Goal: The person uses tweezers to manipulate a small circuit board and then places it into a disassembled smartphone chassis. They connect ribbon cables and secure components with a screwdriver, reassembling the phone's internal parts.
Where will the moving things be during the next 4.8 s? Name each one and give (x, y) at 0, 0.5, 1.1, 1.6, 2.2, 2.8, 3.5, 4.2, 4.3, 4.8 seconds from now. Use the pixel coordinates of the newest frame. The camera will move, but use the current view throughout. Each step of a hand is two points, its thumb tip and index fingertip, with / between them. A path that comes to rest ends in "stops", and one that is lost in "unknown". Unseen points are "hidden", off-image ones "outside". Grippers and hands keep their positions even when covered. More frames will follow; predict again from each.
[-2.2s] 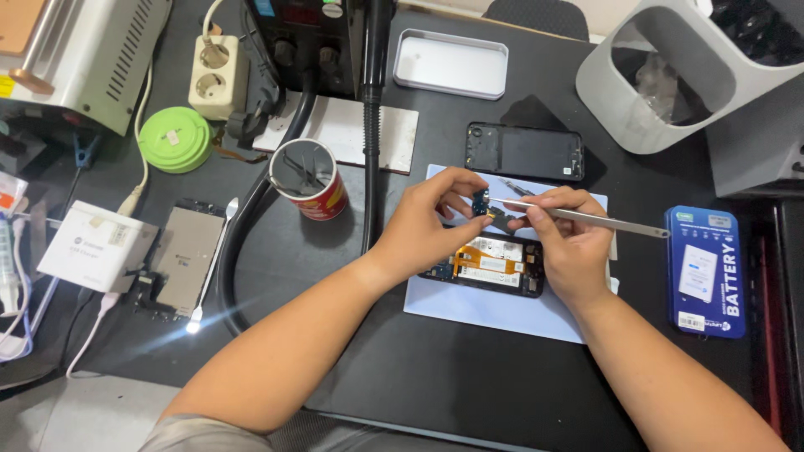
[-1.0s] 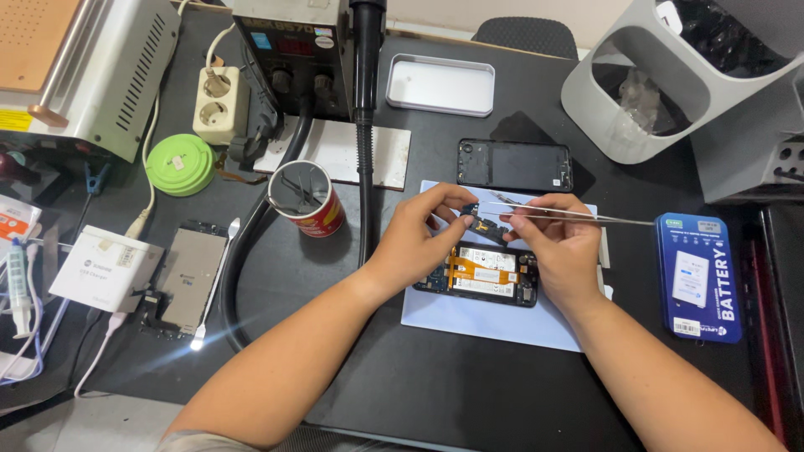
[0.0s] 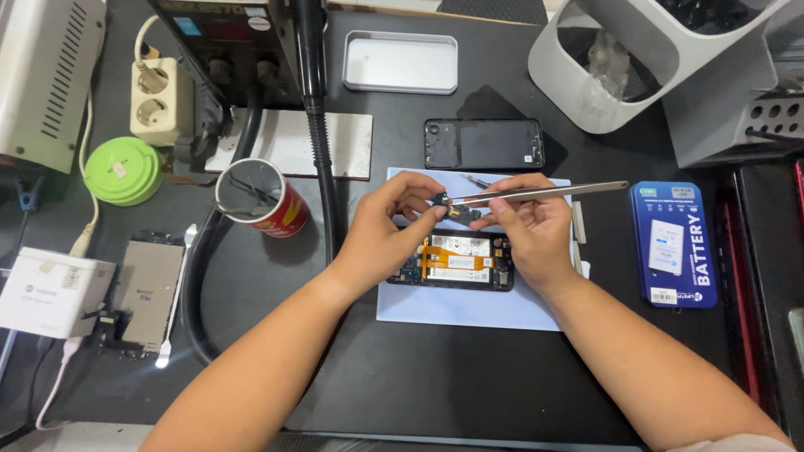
metal tweezers: (538, 193) (538, 194) (543, 199) (550, 189) (551, 190) (553, 191) (549, 236) (557, 221) (560, 215) (554, 195)
small blue circuit board: (441, 201) (441, 202) (444, 202) (457, 211) (453, 205) (455, 203) (449, 198) (452, 207) (456, 207) (458, 204)
left hand: (443, 213)/(440, 192) (440, 214)/(439, 196) (446, 214)/(444, 197) (458, 232)/(460, 199) (454, 222)/(460, 190) (453, 219)/(459, 190) (431, 211)/(433, 210) (446, 211)/(448, 200) (452, 213)/(452, 195) (455, 219)/(457, 198)
right hand: (495, 202)/(500, 188) (491, 202)/(496, 189) (493, 205)/(502, 193) (506, 195)/(511, 187) (509, 196)/(509, 187) (508, 196)/(510, 188) (494, 225)/(502, 215) (504, 216)/(513, 205) (507, 211)/(514, 201) (512, 197)/(514, 191)

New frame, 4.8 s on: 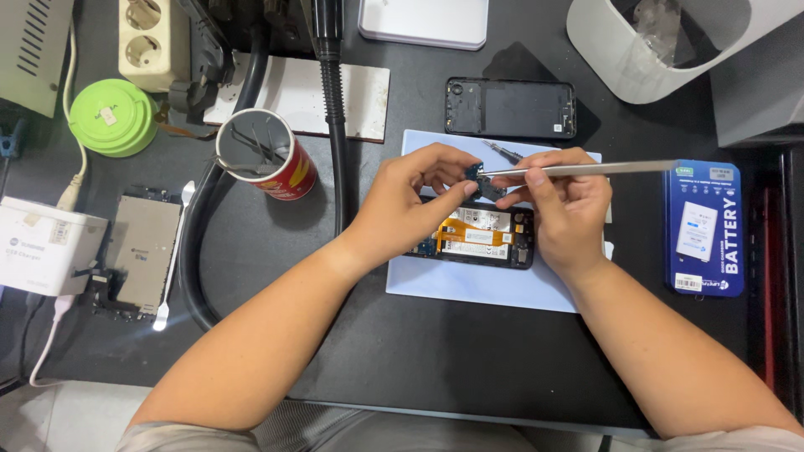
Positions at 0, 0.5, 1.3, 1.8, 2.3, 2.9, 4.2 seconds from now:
metal tweezers: (578, 169) (578, 168) (572, 167) (559, 167) (551, 167) (559, 166) (563, 169)
small blue circuit board: (475, 175) (475, 170) (471, 172) (461, 180) stops
right hand: (533, 170)/(535, 164) (532, 168)/(532, 163) (529, 166)/(530, 163) (513, 170)/(514, 168) (507, 167)/(505, 167) (515, 169)/(513, 166) (521, 172)/(521, 165)

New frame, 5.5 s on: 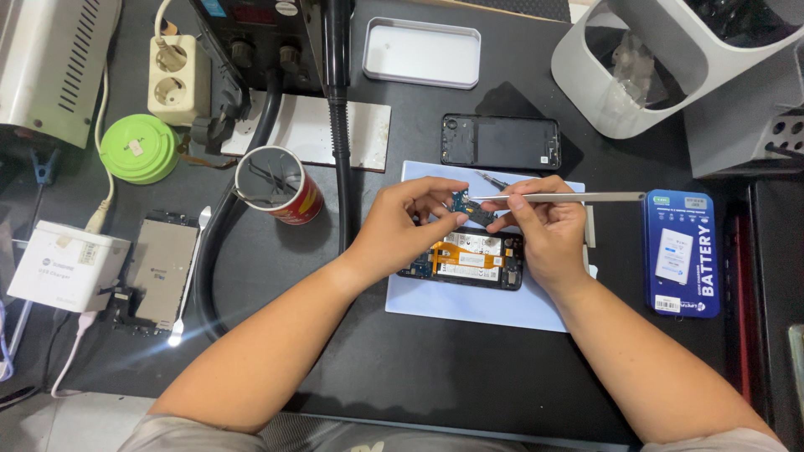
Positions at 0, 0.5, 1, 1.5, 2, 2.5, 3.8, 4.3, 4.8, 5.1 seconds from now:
left hand: (462, 223)/(465, 190) (461, 221)/(463, 189) (459, 220)/(464, 190) (459, 219)/(465, 191) (466, 231)/(469, 195) (457, 230)/(471, 194) (462, 239)/(453, 197) (434, 187)/(451, 185) (451, 215)/(454, 191) (446, 211)/(450, 189)

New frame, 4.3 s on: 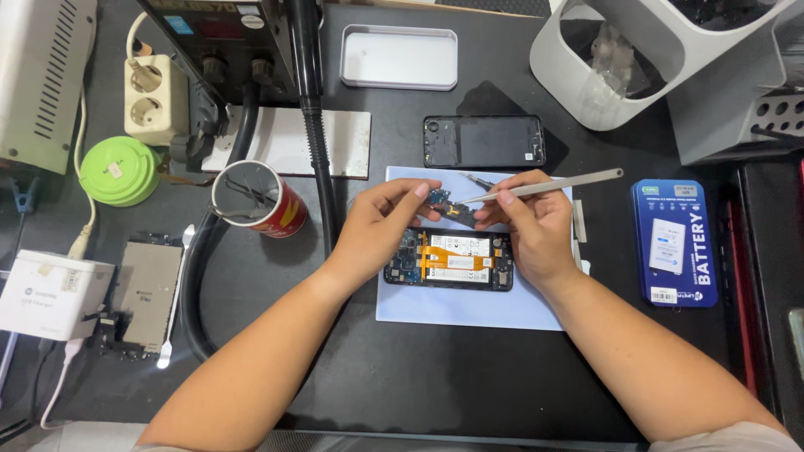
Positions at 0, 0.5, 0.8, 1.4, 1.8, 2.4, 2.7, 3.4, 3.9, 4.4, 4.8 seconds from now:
metal tweezers: (539, 187) (542, 188) (542, 187) (547, 186) (559, 190) (495, 152) (489, 189) (486, 191) (463, 191) stops
small blue circuit board: (437, 200) (435, 203) (435, 206) (444, 199) (445, 192) (420, 163) (437, 173) (465, 203) (518, 195) (542, 184) (528, 169)
left hand: (423, 191)/(441, 187) (441, 218)/(443, 193) (436, 213)/(440, 192) (431, 203)/(432, 187) (433, 201)/(432, 182) (409, 176)/(404, 158) (426, 182)/(421, 164) (454, 207)/(451, 191) (463, 283)/(469, 206) (457, 281)/(462, 216) (460, 272)/(475, 198)
right hand: (504, 193)/(501, 188) (504, 192)/(504, 181) (503, 193)/(503, 182) (513, 189)/(510, 180) (543, 182)/(509, 184) (513, 182)/(515, 166) (496, 195)/(489, 184) (496, 195)/(496, 178) (522, 211)/(524, 198) (541, 195)/(544, 186) (527, 173)/(528, 163)

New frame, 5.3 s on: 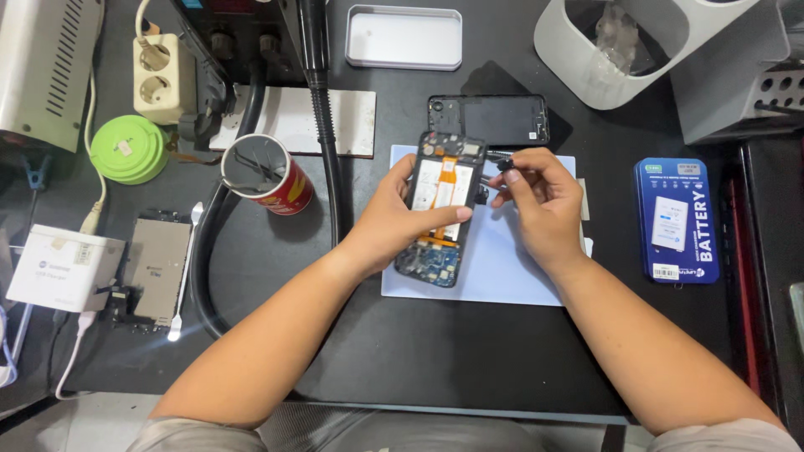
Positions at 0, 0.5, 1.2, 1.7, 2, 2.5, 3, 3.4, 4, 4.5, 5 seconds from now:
small blue circuit board: (505, 164) (497, 165) (471, 198) (462, 193) (460, 194) (459, 195) (460, 196) (456, 196) (470, 200) stops
open smartphone chassis with battery: (441, 208) (445, 235) (440, 246) (439, 247) (437, 247) (437, 247) (438, 248) stops
left hand: (463, 215)/(450, 167) (470, 227)/(466, 197) (458, 207)/(464, 197) (459, 208)/(464, 199) (457, 208)/(460, 199) (459, 210)/(464, 203) (460, 211)/(462, 208) (454, 210)/(461, 203) (455, 195)/(466, 207) (463, 199)/(470, 206) (467, 203)/(476, 209)
right hand: (508, 170)/(507, 159) (502, 180)/(510, 169) (484, 202)/(488, 191) (479, 203)/(481, 188) (480, 202)/(477, 186) (483, 203)/(477, 190) (475, 210)/(472, 197) (471, 212)/(469, 198) (472, 213)/(482, 191) (475, 211)/(472, 183) (472, 214)/(469, 195)

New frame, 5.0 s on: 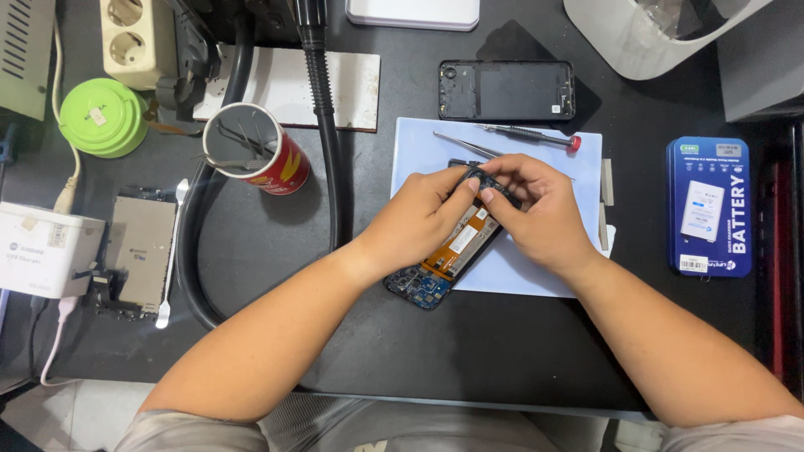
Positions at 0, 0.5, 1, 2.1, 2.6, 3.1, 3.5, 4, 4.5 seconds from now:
small blue circuit board: (485, 180) (485, 183) (482, 187) (492, 178) (504, 165) (508, 166) (507, 187) (503, 207) (503, 220)
open smartphone chassis with battery: (450, 236) (450, 238) (445, 239) (450, 236) (461, 209) (459, 199) (455, 199) (453, 218) (451, 226)
left hand: (477, 182)/(486, 188) (478, 185)/(481, 197) (475, 188)/(479, 201) (490, 182)/(478, 195) (483, 233)/(476, 154) (474, 231)/(479, 155) (470, 235)/(482, 164) (462, 249)/(482, 183) (457, 258)/(488, 192)
right hand: (482, 193)/(479, 172) (484, 195)/(482, 178) (481, 201)/(476, 183) (494, 187)/(488, 180) (512, 168)/(506, 160) (513, 174)/(511, 163) (532, 144)/(541, 140) (508, 159)/(516, 148) (488, 185)/(499, 159)

